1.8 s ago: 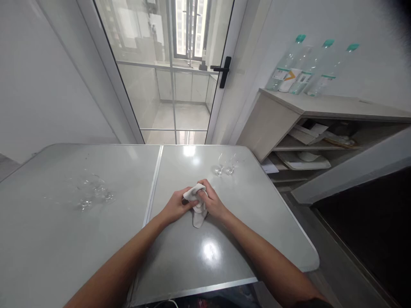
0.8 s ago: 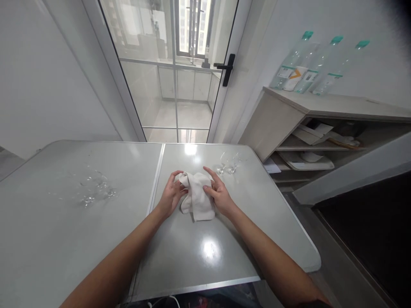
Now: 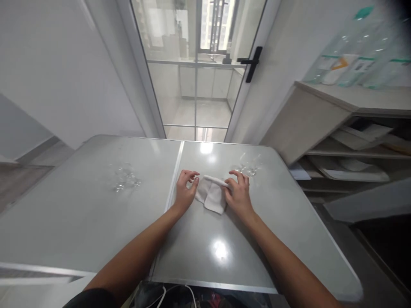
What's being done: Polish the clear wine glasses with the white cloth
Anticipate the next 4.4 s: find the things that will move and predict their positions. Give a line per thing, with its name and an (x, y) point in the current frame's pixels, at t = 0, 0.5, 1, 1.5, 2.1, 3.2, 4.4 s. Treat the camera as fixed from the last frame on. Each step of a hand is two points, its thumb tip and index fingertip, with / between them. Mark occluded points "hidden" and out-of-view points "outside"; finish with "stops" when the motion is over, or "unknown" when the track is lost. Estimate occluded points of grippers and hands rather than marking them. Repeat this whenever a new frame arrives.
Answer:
white cloth: (211, 193) (214, 187) (212, 188) (218, 179) (207, 192) (213, 198) (213, 194)
clear wine glass: (130, 178) (130, 178) (129, 177) (184, 175) (203, 192) (209, 199) (209, 195)
left hand: (198, 177)/(199, 176) (151, 181)/(143, 178) (142, 181)/(128, 181) (187, 185)/(181, 174) (201, 202)/(199, 188) (209, 208)/(208, 207) (208, 203)/(207, 197)
right hand: (224, 186)/(222, 184) (221, 188)/(219, 183) (218, 185)/(216, 182) (226, 180)/(223, 178) (212, 196)/(210, 176) (220, 196)/(211, 182) (221, 183)/(215, 177)

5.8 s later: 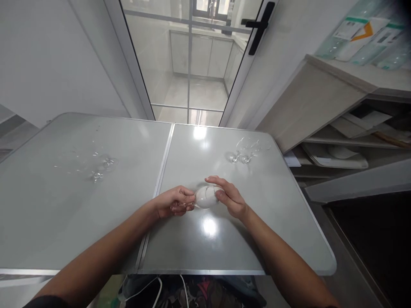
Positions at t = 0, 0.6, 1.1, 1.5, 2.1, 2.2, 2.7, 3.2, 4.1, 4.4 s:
white cloth: (207, 197) (209, 189) (224, 161) (203, 175) (196, 174) (194, 180) (202, 177) (203, 173) (208, 182) (195, 186)
clear wine glass: (200, 198) (204, 191) (200, 187) (199, 186) (194, 185) (195, 189) (192, 176) (197, 185) (201, 185) (196, 180)
left hand: (198, 198)/(196, 210) (202, 197)/(205, 196) (197, 193)/(198, 184) (193, 193)/(197, 184) (193, 193)/(186, 198) (196, 198)/(191, 199) (189, 178)/(186, 182) (190, 195)/(191, 195) (198, 193)/(193, 190) (195, 187)/(194, 176)
right hand: (218, 191)/(205, 181) (217, 178)/(208, 167) (239, 164)/(234, 152) (215, 173)/(204, 171) (201, 197)/(188, 194) (204, 192)/(194, 189) (211, 179)/(205, 168) (197, 194)/(187, 190) (218, 171)/(205, 175) (207, 179)/(194, 179)

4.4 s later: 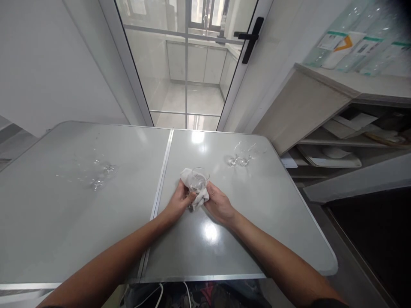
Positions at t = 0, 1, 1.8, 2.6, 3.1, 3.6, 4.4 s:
white cloth: (196, 190) (197, 198) (198, 191) (197, 203) (220, 178) (201, 190) (206, 190)
clear wine glass: (197, 184) (190, 186) (187, 185) (189, 185) (186, 184) (197, 203) (192, 193)
left hand: (196, 191)/(195, 180) (191, 191)/(192, 174) (192, 189)/(187, 175) (188, 188)/(189, 175) (185, 197)/(183, 173) (199, 222)/(201, 193) (197, 207)/(192, 181)
right hand: (208, 183)/(196, 183) (195, 193)/(194, 198) (196, 194)/(196, 193) (196, 194)/(198, 202) (224, 171)/(220, 178) (200, 187)/(199, 191) (210, 181)/(209, 188)

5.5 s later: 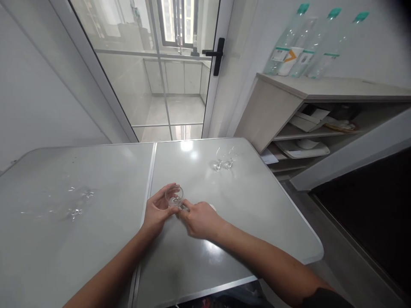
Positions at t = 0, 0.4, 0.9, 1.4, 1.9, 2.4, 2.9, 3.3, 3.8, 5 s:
white cloth: (213, 208) (220, 209) (219, 194) (208, 200) (193, 208) (191, 194) (190, 198) (192, 190) hidden (193, 202)
clear wine glass: (175, 198) (187, 190) (227, 172) (234, 167) stops
clear wine glass: (62, 210) (62, 210) (62, 210) (62, 210) (62, 210) (62, 210) (53, 213) (145, 200) (184, 203) (187, 208)
left hand: (177, 208)/(172, 185) (173, 201)/(170, 179) (174, 195)/(177, 193) (175, 196)/(180, 197) (183, 202)/(184, 205) (126, 188)/(116, 186) (75, 204)/(47, 211) (149, 204)/(141, 190) (186, 211)/(186, 196) (187, 208)/(190, 200)
right hand: (189, 223)/(178, 212) (196, 217)/(188, 203) (227, 191)/(226, 186) (228, 184)/(224, 182) (198, 194)/(188, 184) (197, 189)/(192, 191) (197, 190)/(192, 188) (199, 186)/(199, 182) unknown

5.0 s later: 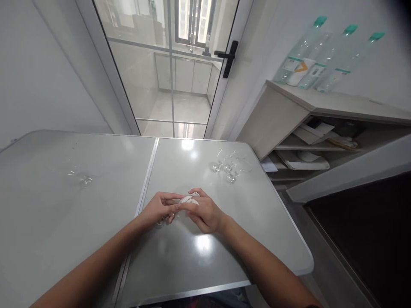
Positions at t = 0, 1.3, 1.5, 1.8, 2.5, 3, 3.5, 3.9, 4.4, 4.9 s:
white cloth: (190, 201) (189, 205) (189, 202) (189, 202) (185, 189) (188, 199) (186, 194) (181, 183) (192, 200) (175, 205)
clear wine glass: (183, 207) (183, 209) (185, 203) (184, 203) (186, 201) (183, 212) (178, 196) (178, 192) (188, 207) (179, 196)
left hand: (183, 207)/(187, 199) (184, 209)/(188, 202) (184, 211)/(185, 197) (185, 209)/(185, 197) (184, 208)/(177, 192) (179, 206)/(180, 194) (174, 193)/(175, 189) (174, 196)/(168, 191) (184, 212)/(177, 202) (170, 197)/(171, 188)
right hand: (189, 215)/(176, 211) (191, 213)/(182, 208) (192, 194)/(187, 191) (190, 199)/(185, 191) (202, 185)/(194, 177) (201, 195)/(189, 190) (195, 187)/(188, 183) (188, 206)/(175, 196) (198, 189)/(189, 191) (184, 202)/(176, 194)

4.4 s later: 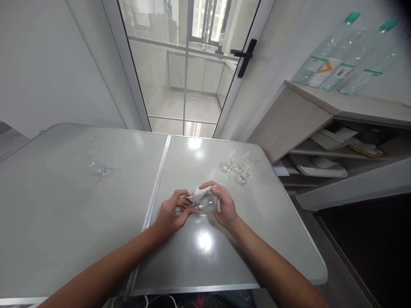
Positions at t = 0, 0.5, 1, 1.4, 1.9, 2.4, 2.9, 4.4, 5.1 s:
white cloth: (205, 198) (188, 200) (194, 215) (191, 204) (195, 200) (206, 190) (201, 200) (217, 200) (224, 195)
clear wine glass: (200, 204) (192, 193) (189, 191) (187, 191) (186, 192) (186, 197) (198, 216) (231, 173) (231, 173)
left hand: (196, 208)/(189, 198) (183, 192)/(183, 185) (182, 191)/(189, 180) (184, 196)/(184, 179) (184, 199)/(183, 179) (184, 213)/(180, 185) (194, 225)/(196, 203) (190, 196)/(188, 187) (177, 185)/(175, 181)
right hand: (211, 187)/(202, 188) (197, 199)/(188, 190) (193, 201)/(189, 207) (190, 203)/(188, 200) (194, 202)/(191, 201) (212, 182)/(209, 186) (195, 195)/(197, 202) (224, 198)/(228, 180) (226, 195)/(225, 188)

